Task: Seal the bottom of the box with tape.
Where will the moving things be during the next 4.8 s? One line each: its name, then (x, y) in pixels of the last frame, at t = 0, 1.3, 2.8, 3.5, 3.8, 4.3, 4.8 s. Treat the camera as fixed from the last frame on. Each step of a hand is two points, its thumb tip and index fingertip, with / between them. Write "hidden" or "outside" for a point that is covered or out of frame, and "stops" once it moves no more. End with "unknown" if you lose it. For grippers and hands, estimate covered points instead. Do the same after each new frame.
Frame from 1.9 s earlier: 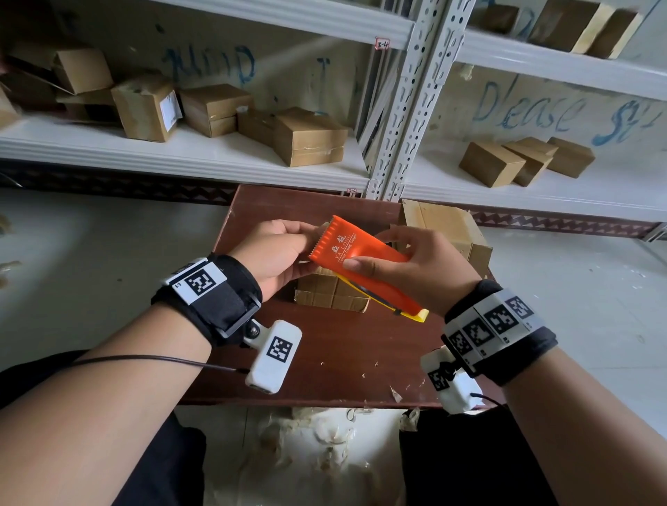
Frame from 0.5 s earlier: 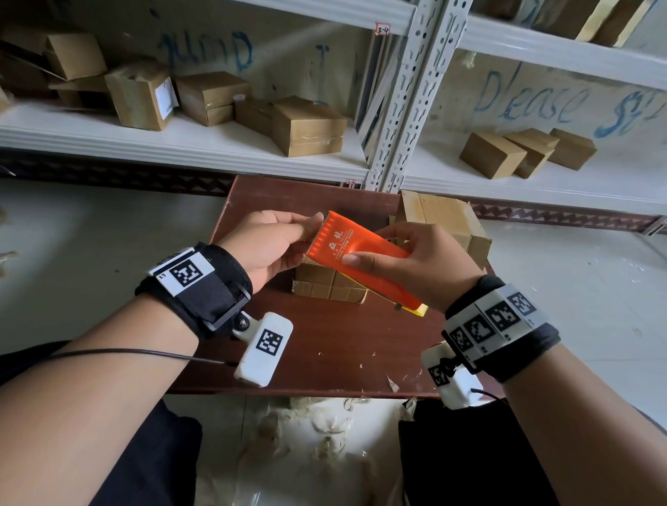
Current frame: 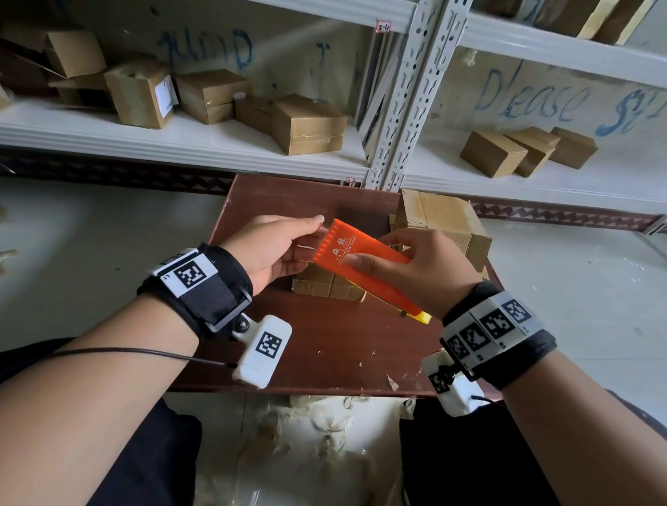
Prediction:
orange and yellow tape dispenser: (369, 269) (358, 276) (389, 328) (420, 328) (439, 326) (449, 318) (430, 310)
strip of clear tape: hidden hidden (294, 259) (300, 259) (312, 254) (358, 240) (371, 239)
left hand: (322, 218)/(326, 230) (320, 221)/(314, 229) (260, 207)/(257, 217) (240, 202)/(239, 214) (243, 186)/(241, 194) (315, 182)/(305, 188) (351, 187)/(341, 195)
right hand: (350, 255)/(371, 244) (337, 251)/(360, 264) (379, 329)/(390, 313) (414, 332)/(436, 336) (430, 327)/(449, 330) (439, 311)/(464, 323) (419, 307)/(440, 310)

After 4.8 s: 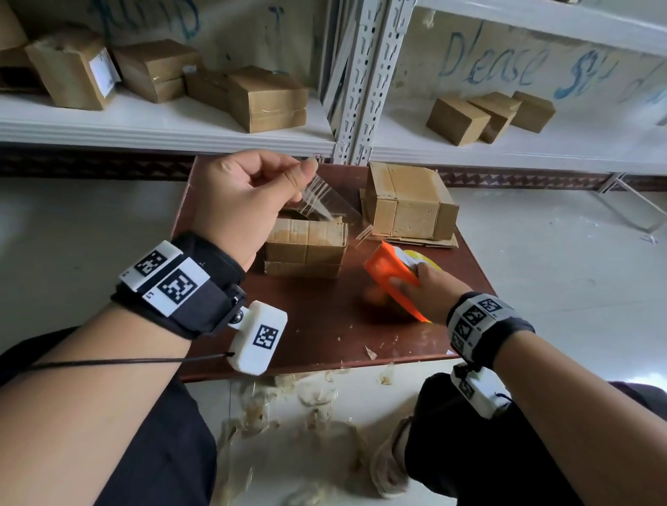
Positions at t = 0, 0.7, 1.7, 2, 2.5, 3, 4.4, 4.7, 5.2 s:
orange and yellow tape dispenser: (402, 281) (431, 268) (422, 268) (424, 266) (424, 265) (420, 266) (395, 262) stops
strip of clear tape: (339, 214) (333, 212) (318, 210) (319, 208) (313, 210) (317, 210) (337, 223) (343, 237) (350, 240)
left hand: (310, 160)/(301, 169) (290, 173)/(285, 178) (249, 147)/(263, 168) (254, 159)/(261, 169) (249, 169)/(247, 165) (253, 165)/(250, 164) (309, 203)/(311, 203) (327, 219)/(325, 232) (336, 232)/(330, 246)
right hand: (392, 279)/(412, 279) (415, 262)/(422, 268) (405, 266)/(408, 248) (408, 263)/(409, 248) (412, 261)/(406, 247) (405, 263)/(407, 247) (378, 246)/(389, 255) (381, 246)/(392, 254) (382, 246)/(395, 253)

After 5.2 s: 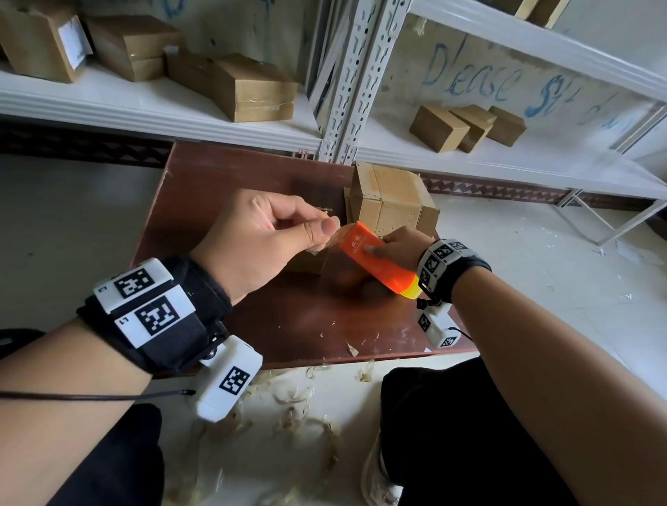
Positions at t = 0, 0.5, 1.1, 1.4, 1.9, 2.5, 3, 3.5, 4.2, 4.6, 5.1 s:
orange and yellow tape dispenser: (380, 261) (377, 261) (377, 262) (377, 262) (380, 265) (380, 266) (383, 272) (382, 280) (388, 290) stops
strip of clear tape: (339, 236) (335, 240) (336, 240) (337, 241) (346, 239) (348, 239) (355, 242) (332, 229) (339, 203) (347, 183) (319, 166)
left hand: (331, 225)/(325, 239) (330, 228)/(323, 244) (332, 224)/(323, 241) (335, 229)/(329, 241) (347, 240)/(340, 251) (349, 248)/(340, 258) (366, 262)/(357, 272) (325, 209)/(328, 222) (321, 166)/(325, 181) (317, 138)/(319, 153) (278, 114)/(284, 134)
right hand: (367, 244)/(379, 252) (362, 241)/(382, 257) (361, 241)/(377, 254) (362, 241)/(379, 256) (361, 242)/(380, 254) (357, 241)/(379, 256) (363, 245)/(382, 258) (358, 255)/(386, 263) (362, 244)/(333, 213) (349, 238)/(328, 236) (359, 216)/(338, 215)

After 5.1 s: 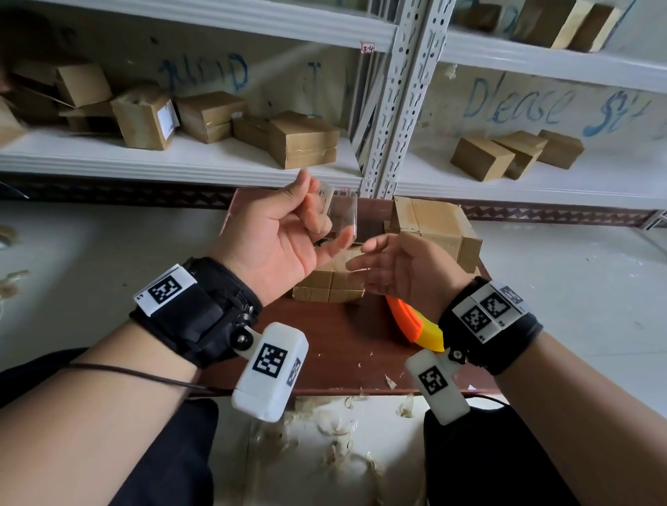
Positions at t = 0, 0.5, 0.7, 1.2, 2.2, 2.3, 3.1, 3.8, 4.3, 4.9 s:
strip of clear tape: (344, 213) (334, 209) (336, 209) (346, 219) (320, 228) (318, 229) (320, 243) (325, 234) stops
left hand: (310, 174)/(314, 191) (299, 180)/(309, 186) (300, 179)/(310, 187) (290, 177)/(299, 186) (265, 169)/(276, 179) (271, 171)/(280, 183) (265, 180)/(269, 193) (266, 178)/(269, 189) (259, 176)/(261, 187) (271, 183)/(275, 193)
right hand: (387, 252)/(368, 252) (352, 268)/(338, 239) (360, 254)/(333, 240) (368, 236)/(351, 259) (341, 293)/(348, 278) (343, 294)/(351, 280) (374, 297)/(373, 287) (342, 307)/(372, 271) (355, 282)/(375, 263) (386, 289)/(384, 254)

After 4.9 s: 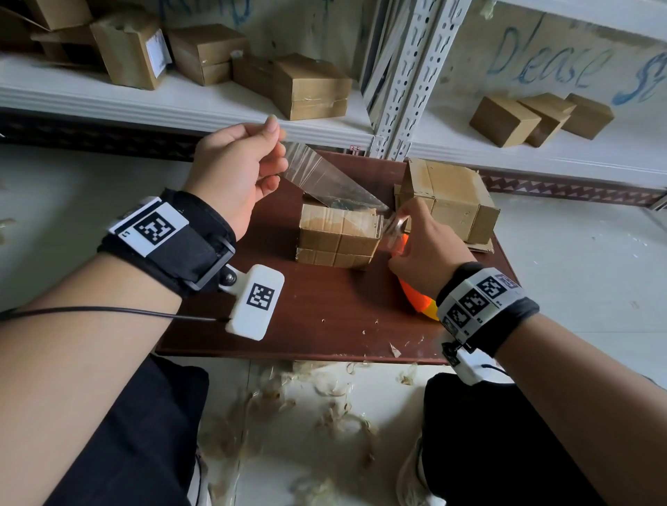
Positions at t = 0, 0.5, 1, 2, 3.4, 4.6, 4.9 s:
strip of clear tape: (338, 185) (340, 186) (321, 192) (343, 181) (335, 170) (347, 182) (342, 181)
left hand: (280, 124)/(284, 137) (283, 125)/(287, 140) (265, 115)/(268, 129) (272, 127)/(276, 140) (269, 137)/(263, 142) (284, 153)/(290, 160) (280, 163)/(287, 167)
right hand: (400, 255)/(400, 217) (392, 275)/(401, 220) (394, 261)/(393, 220) (395, 219)/(422, 224) (397, 179)/(407, 186) (398, 176)/(404, 186) (385, 174)/(388, 184)

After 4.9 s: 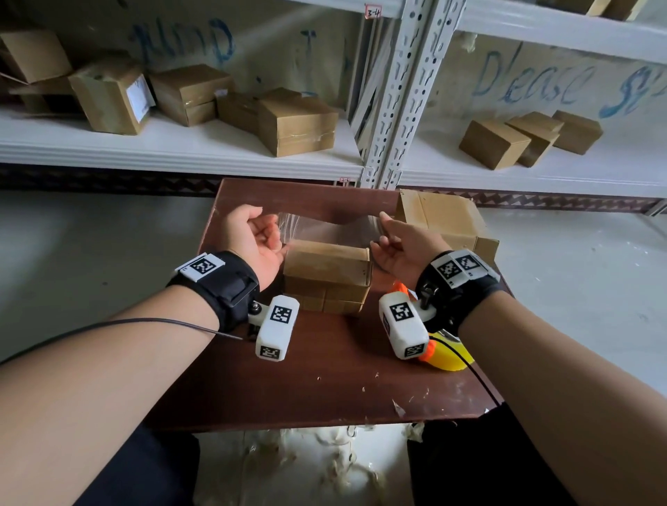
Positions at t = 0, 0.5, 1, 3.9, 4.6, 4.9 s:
small cardboard box: (326, 276) (329, 275) (329, 275) (328, 282) (326, 289) (323, 262)
strip of clear tape: (330, 228) (317, 230) (312, 237) (327, 253) (327, 259) (328, 233)
left hand: (264, 213)/(271, 219) (252, 214)/(261, 220) (253, 225)/(254, 230) (277, 271)/(273, 269) (292, 232)/(285, 271) (273, 203)/(275, 246)
right hand: (376, 218)/(379, 227) (357, 224)/(366, 233) (358, 236)/(363, 238) (367, 254)/(371, 251) (357, 259)/(358, 257) (379, 215)/(378, 218)

